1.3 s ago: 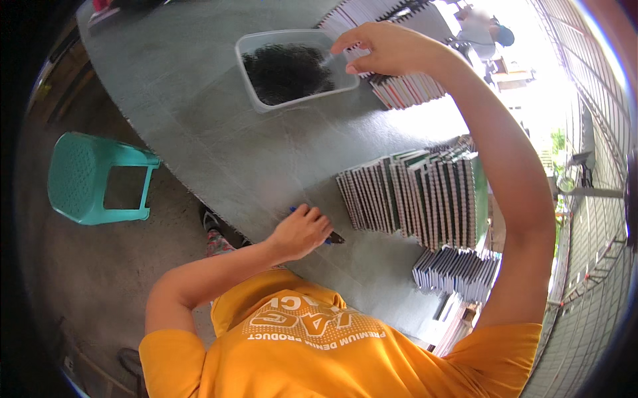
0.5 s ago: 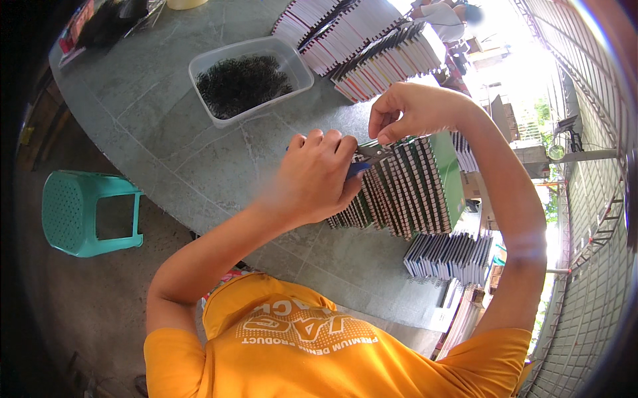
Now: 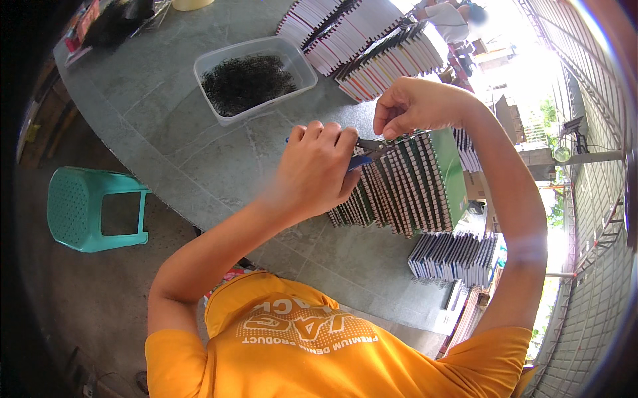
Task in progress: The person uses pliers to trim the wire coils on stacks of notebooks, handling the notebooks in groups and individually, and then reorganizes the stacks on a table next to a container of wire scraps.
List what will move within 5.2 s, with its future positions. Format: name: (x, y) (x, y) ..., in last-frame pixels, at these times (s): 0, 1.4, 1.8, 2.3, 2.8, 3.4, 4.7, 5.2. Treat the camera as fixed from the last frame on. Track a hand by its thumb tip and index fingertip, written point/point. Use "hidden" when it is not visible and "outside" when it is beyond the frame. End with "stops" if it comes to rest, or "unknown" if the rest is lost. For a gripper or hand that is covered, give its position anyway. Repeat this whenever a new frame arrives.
blue-handled pliers: (361, 155) (371, 151) (380, 148) (379, 147) (377, 148) (275, 167) hidden (303, 204)
left hand: (346, 168)/(350, 138) (352, 167)/(355, 141) (360, 163)/(362, 140) (362, 164)/(365, 136) (367, 162)/(363, 143) (276, 174)/(278, 179) (308, 207)/(301, 202) (298, 187)/(304, 199)
right hand: (386, 141)/(382, 132) (398, 136)/(388, 124) (395, 132)/(384, 122) (396, 129)/(385, 121) (394, 128)/(385, 121) (279, 47)/(278, 37) (381, 194)/(371, 186) (382, 199)/(373, 190)

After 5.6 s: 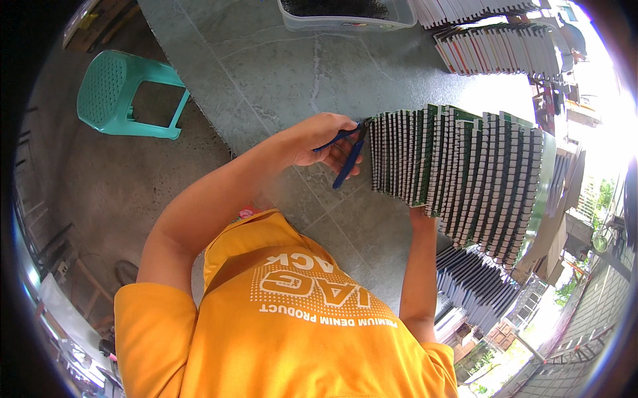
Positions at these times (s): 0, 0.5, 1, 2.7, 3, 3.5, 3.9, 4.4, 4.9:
blue-handled pliers: (351, 147) (345, 166) (355, 150) (362, 154) (379, 135) (366, 152) (362, 156) (369, 158) (375, 156)
left hand: (353, 126)/(355, 141) (363, 146)/(354, 153) (361, 126)/(360, 144) (370, 130)/(373, 150) (377, 139)/(369, 147) (369, 127)/(375, 150) (371, 134)/(371, 152) (376, 136)/(379, 153) (380, 133)/(384, 156)
right hand: (435, 184)/(430, 171) (437, 182)/(431, 170) (442, 185)/(434, 173) (475, 176)/(461, 158) (477, 180)/(462, 162) (477, 183)/(461, 164) (479, 184)/(462, 164) stops

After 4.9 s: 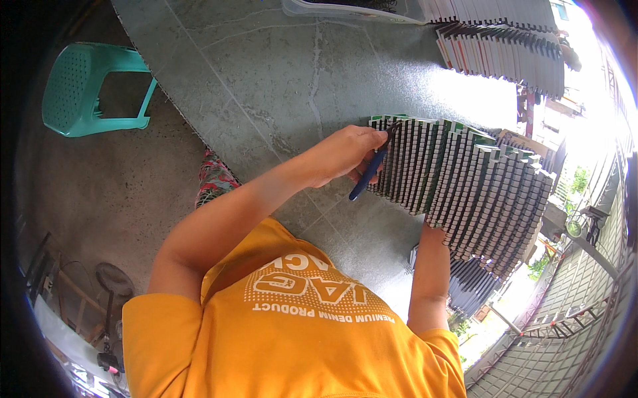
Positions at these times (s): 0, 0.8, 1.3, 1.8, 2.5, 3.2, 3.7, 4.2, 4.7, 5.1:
blue-handled pliers: (375, 159) (387, 132) (394, 132) (404, 132) (401, 138) (412, 130) (411, 169) (414, 167) (416, 172) (429, 143)
left hand: (382, 136)/(383, 159) (382, 139)/(368, 137) (392, 142)/(377, 138) (399, 135)/(389, 144) (401, 147)/(385, 137) (412, 136)/(394, 129) (431, 145)/(422, 166) (426, 145)/(423, 168) (423, 143)/(425, 174) (425, 150)/(411, 161)
right hand: (469, 183)/(449, 159) (484, 175)/(460, 147) (488, 165)/(458, 135) (490, 156)/(455, 125) (493, 143)/(452, 112) (493, 133)/(452, 106) (494, 134)/(454, 110) (504, 136)/(474, 108) (510, 138)/(482, 126) unknown

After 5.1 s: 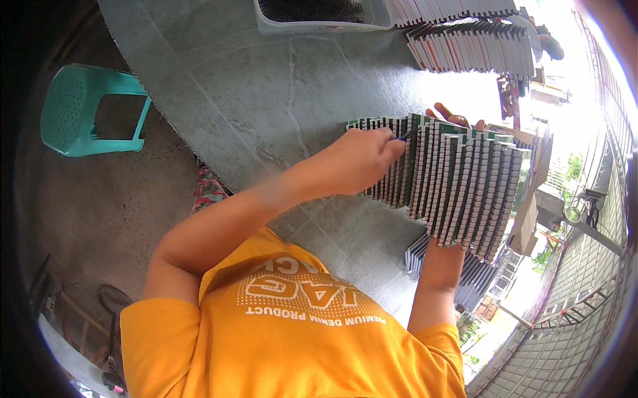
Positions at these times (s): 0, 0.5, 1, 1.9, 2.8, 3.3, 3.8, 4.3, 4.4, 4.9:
blue-handled pliers: (402, 138) (390, 167) (401, 133) (398, 158) (413, 136) (408, 171) (398, 168) (412, 145) (408, 178) (425, 151)
left hand: (397, 145)/(387, 158) (393, 136)/(400, 168) (398, 140)/(384, 152) (405, 128)/(408, 161) (412, 146)/(399, 148) (413, 143)/(417, 172) (417, 149)/(403, 170) (415, 154)/(393, 158) (426, 159)/(408, 182) (426, 162)/(402, 149)

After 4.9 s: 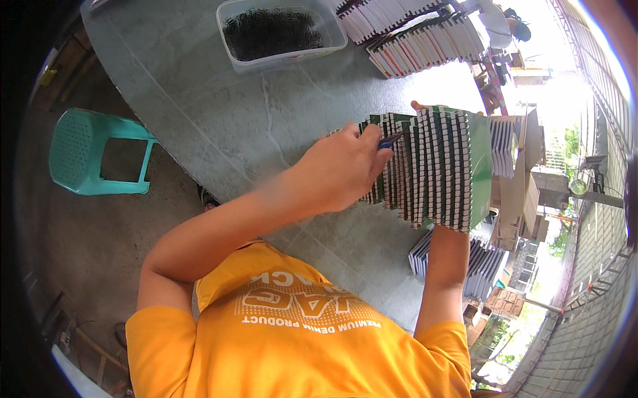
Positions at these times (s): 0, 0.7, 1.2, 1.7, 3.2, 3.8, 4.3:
blue-handled pliers: (385, 143) (386, 158) (384, 152) (400, 125) (401, 159) (421, 159) (431, 166)
left hand: (385, 151)/(366, 147) (389, 128)/(396, 164) (396, 127)/(391, 157) (401, 133)/(385, 125) (424, 131)/(404, 150) (428, 124)/(431, 160) (438, 129)/(433, 164)
right hand: (493, 124)/(447, 103) (491, 112)/(466, 102) (485, 106)/(461, 99) (465, 87)/(438, 109) (468, 112)/(457, 115) (473, 110)/(461, 118) (470, 112)/(459, 120)

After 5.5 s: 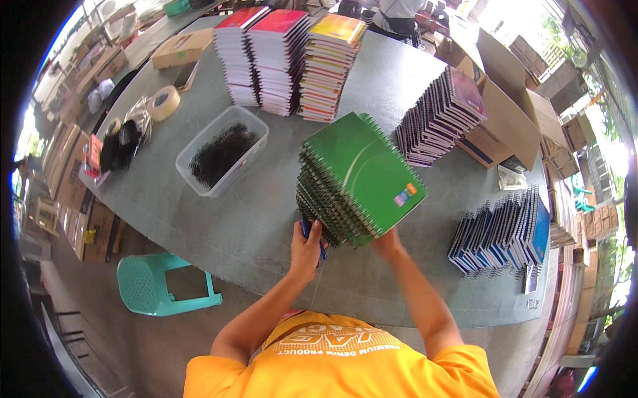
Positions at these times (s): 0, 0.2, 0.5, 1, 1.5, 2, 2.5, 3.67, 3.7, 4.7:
blue-handled pliers: (311, 235) (316, 214) (335, 155) (358, 127) (340, 178) (337, 193) stops
stack of green spiral notebooks: (357, 181) (359, 170) (381, 134) (402, 107) (382, 98) (381, 96) (382, 95) (392, 106) (394, 108) (413, 119)
stack of purple spiral notebooks: (439, 117) (439, 117) (439, 117) (439, 117) (439, 117) (439, 117) (446, 118) (453, 112) stops
left hand: (316, 220)/(315, 227) (319, 200)/(317, 206) (342, 147)/(340, 154) (365, 120)/(364, 123) (340, 189)/(331, 176) (338, 119)/(343, 126) (394, 173)/(396, 157) (350, 121)/(361, 121) (350, 122)/(361, 122) (306, 106)/(309, 111)
right hand: (377, 212)/(366, 207) (378, 208)/(368, 201) (388, 181)/(378, 175) (405, 144)/(400, 139) (395, 137)/(390, 139) (393, 168)/(389, 163) (444, 139)/(435, 134) (364, 155)/(388, 149) (364, 157)/(388, 151) (344, 110)/(338, 106)

